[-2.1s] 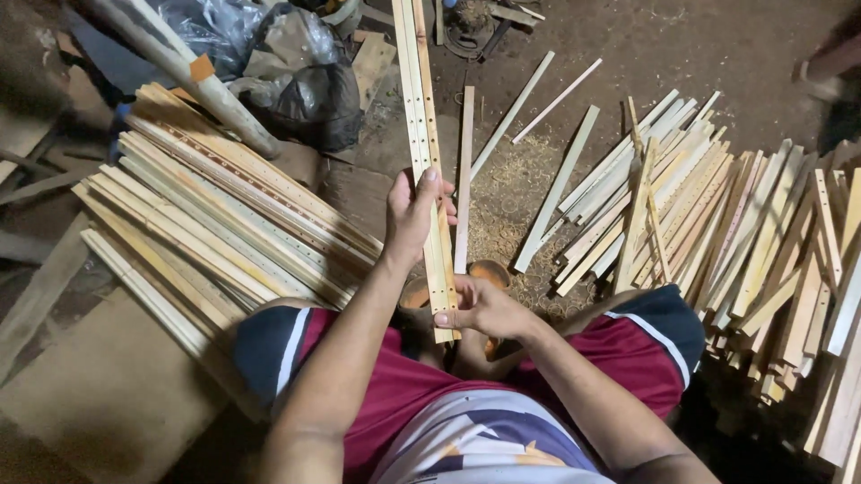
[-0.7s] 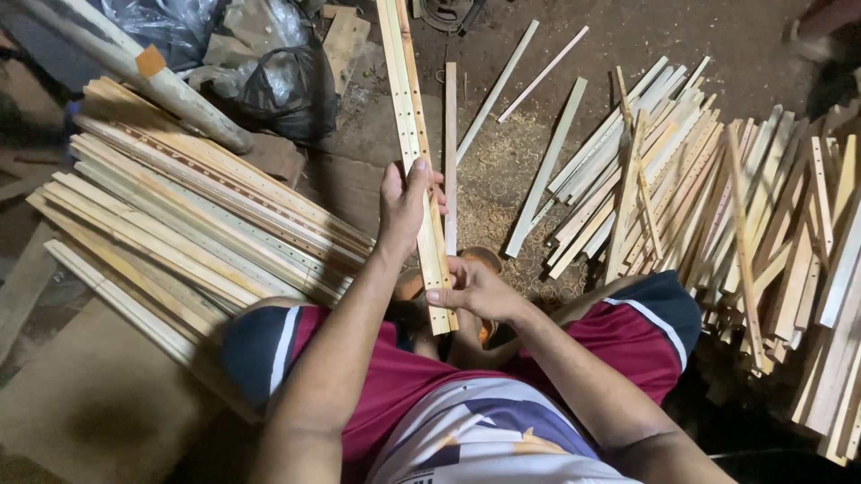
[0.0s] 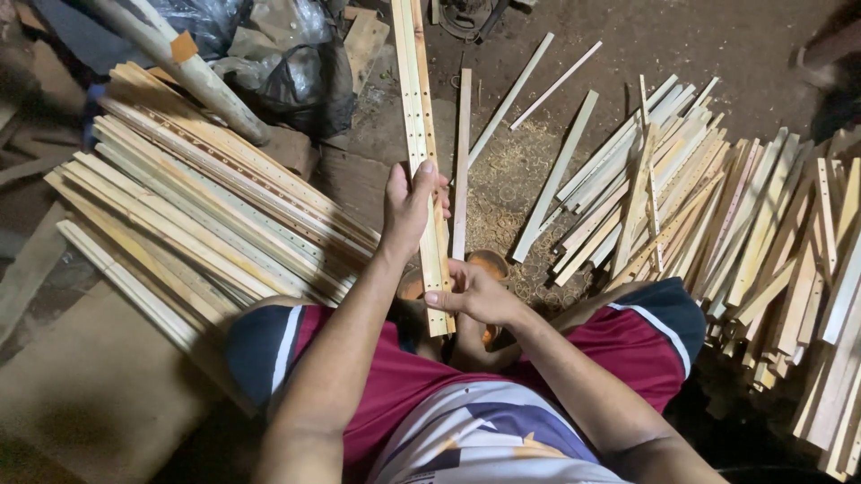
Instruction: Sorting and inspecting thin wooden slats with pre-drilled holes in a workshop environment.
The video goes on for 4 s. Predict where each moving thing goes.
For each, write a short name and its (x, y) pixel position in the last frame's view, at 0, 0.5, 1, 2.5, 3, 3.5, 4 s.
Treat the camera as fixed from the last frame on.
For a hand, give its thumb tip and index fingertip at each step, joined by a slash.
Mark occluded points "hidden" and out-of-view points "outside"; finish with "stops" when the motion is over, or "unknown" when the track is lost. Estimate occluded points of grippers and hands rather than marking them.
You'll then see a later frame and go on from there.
bunch of drilled wooden slats: (421, 151) (414, 146) (418, 148) (414, 150) (429, 151) (493, 149) (559, 141)
left hand: (427, 158)/(429, 171) (422, 155)/(426, 169) (425, 154)/(433, 172) (417, 153)/(428, 169) (435, 153)/(442, 170) (504, 149)/(499, 163) (568, 154)/(558, 168)
right hand: (415, 303)/(422, 290) (419, 306)/(421, 292) (417, 307)/(423, 293) (424, 283)/(424, 282) (434, 289)/(435, 286) (474, 281)/(476, 279) (516, 274)/(519, 279)

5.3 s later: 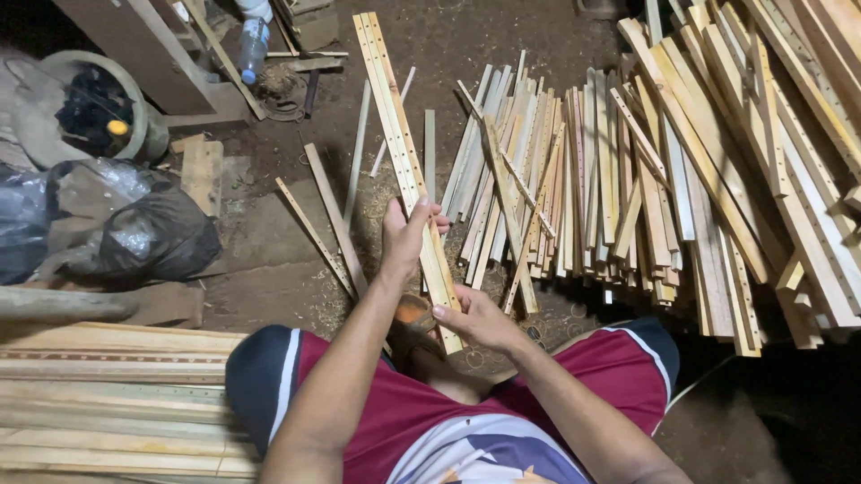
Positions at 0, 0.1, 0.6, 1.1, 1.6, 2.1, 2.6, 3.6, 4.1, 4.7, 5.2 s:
bunch of drilled wooden slats: (406, 177) (405, 175) (374, 183) (356, 181) (373, 190) (381, 194) (413, 227) (393, 207) (403, 205) (409, 201) (412, 204)
pale wooden slat: hidden hidden hidden hidden hidden hidden (363, 230) (354, 195) stops
yellowish drilled wooden slat: (510, 212) (510, 212) (510, 212) (510, 212) (510, 212) (510, 212) (510, 212) (510, 212) (510, 212) (510, 212) (497, 195)
thin brown wooden slat: (534, 219) (534, 219) (534, 219) (534, 219) (534, 219) (534, 219) (534, 219) (534, 219) (537, 199) (523, 182) (516, 191)
left hand: (419, 192)/(417, 200) (419, 194)/(416, 202) (393, 196)/(389, 207) (372, 194)/(381, 210) (377, 194)/(386, 202) (388, 197)/(393, 205) (376, 226)/(368, 237) (398, 202)/(388, 196) (407, 198)/(396, 189) (416, 201)/(413, 202) (419, 203)/(416, 207)
right hand: (429, 311)/(436, 312) (425, 311)/(434, 312) (411, 318)/(417, 310) (405, 321)/(407, 311) (405, 312)/(410, 311) (406, 312)/(420, 317) (433, 304)/(436, 315) (445, 288)/(447, 291) (502, 278)/(520, 276) (494, 275)/(517, 271) (497, 284)/(517, 280)

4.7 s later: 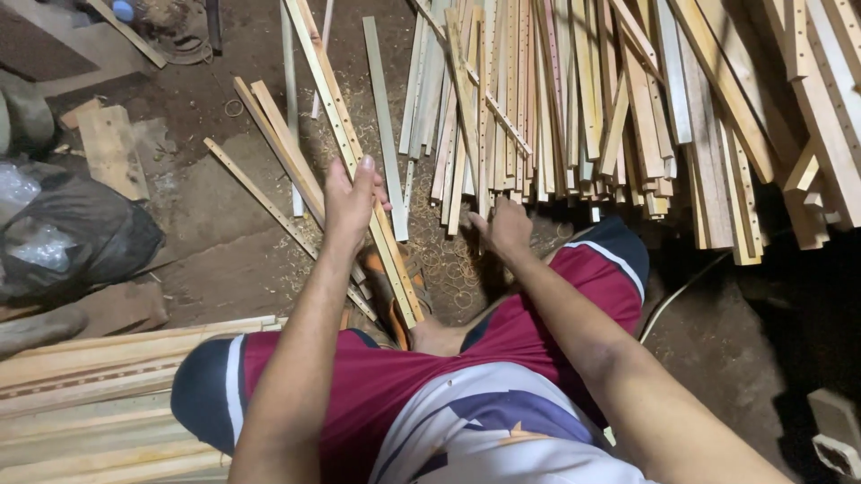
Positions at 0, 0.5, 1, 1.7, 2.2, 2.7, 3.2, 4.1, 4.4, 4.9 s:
bunch of drilled wooden slats: (352, 159) (356, 162) (364, 153) (370, 162) (324, 177) (336, 171) (345, 162) (353, 173) (346, 171) (323, 190)
yellowish drilled wooden slat: (465, 114) (460, 126) (423, 127) (370, 157) hidden hidden hidden hidden hidden hidden
light slat with a row of holes: (478, 83) (478, 83) (478, 83) (478, 83) (478, 83) (463, 61) (518, 61) (460, 96) (347, 121) (316, 147)
thin brown wooden slat: (483, 114) (473, 135) (473, 135) (473, 135) (467, 105) (419, 143) stops
left hand: (360, 158)/(358, 158) (364, 159)/(363, 164) (369, 154)/(370, 156) (372, 153)/(374, 153) (329, 171)/(329, 174) (346, 165)/(344, 168) (352, 161)/(351, 164) (356, 160)/(361, 167) (355, 165)/(355, 169) (332, 186)/(321, 191)
right hand: (470, 217)/(495, 208) (475, 224)/(497, 216) (446, 245)/(442, 237) (419, 298)/(417, 282) (491, 206)/(510, 187) (506, 136)/(514, 122) (509, 157)/(518, 160) (455, 203)/(458, 190) (435, 241)/(422, 232) (412, 252)/(405, 238)

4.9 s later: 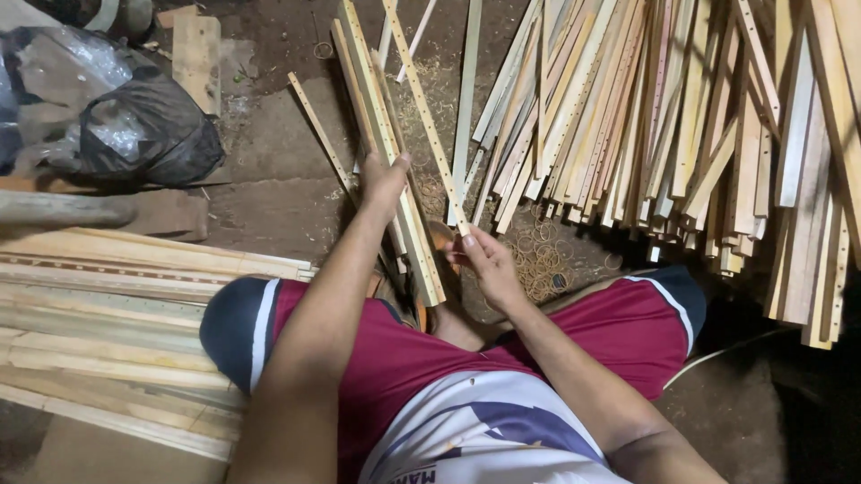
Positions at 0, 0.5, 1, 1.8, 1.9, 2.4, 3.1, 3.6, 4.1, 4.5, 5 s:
bunch of drilled wooden slats: (390, 155) (407, 161) (434, 166) stops
light slat with a row of holes: (424, 108) (420, 143) (420, 147) (419, 119) (420, 118) (425, 122) (428, 121) (417, 116) (423, 118) stops
wide plain wooden slat: hidden hidden hidden hidden hidden (597, 119) (597, 119) (605, 105) (589, 115) (552, 102) (529, 111)
left hand: (401, 153)/(386, 156) (415, 147)/(400, 148) (405, 128)/(407, 144) (402, 125)/(400, 139) (402, 127)/(400, 140) (410, 128)/(408, 140) (415, 127)/(414, 143) (412, 126)/(412, 143) (419, 122)/(421, 145) (426, 125)/(425, 146) (425, 128)/(422, 143)
right hand: (469, 239)/(462, 224) (442, 266)/(437, 253) (449, 247)/(447, 253) (528, 187)/(532, 187) (540, 191)/(558, 189) (537, 191)/(556, 193) (561, 206)/(574, 205) (567, 201)/(566, 212) (538, 206)/(555, 210) (522, 206)/(540, 207) (555, 214)/(564, 229)

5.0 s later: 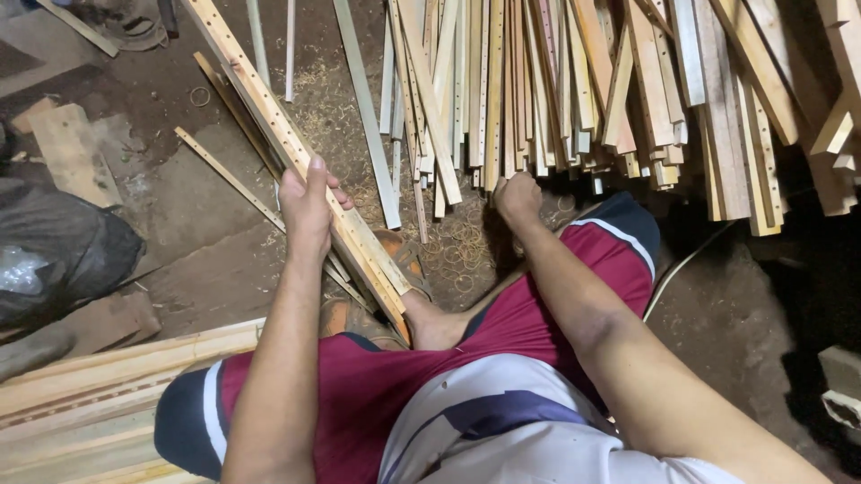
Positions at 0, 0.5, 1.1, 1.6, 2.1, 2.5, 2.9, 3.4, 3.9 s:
light slat with a row of holes: (299, 155) (303, 157) (305, 158) (320, 164) (327, 175) (325, 182) (355, 163) (344, 137) (360, 157)
pinkish slat with a row of holes: hidden hidden (489, 73) (391, 83) (340, 167) (347, 165) (323, 191) (271, 235) (259, 249)
left hand: (313, 156)/(317, 170) (313, 155)/(322, 172) (318, 157)/(322, 172) (326, 152)/(335, 158) (325, 159)/(332, 156) (337, 169)/(335, 169) (297, 167)/(315, 168) (246, 194)/(240, 194) (236, 212)/(234, 223)
right hand: (494, 180)/(509, 190) (490, 175)/(493, 186) (466, 175)/(475, 185) (432, 212)/(418, 210) (400, 281)/(389, 256) (403, 276)/(394, 248) (386, 291)/(376, 278) (418, 226)/(435, 218) (420, 220)/(416, 236)

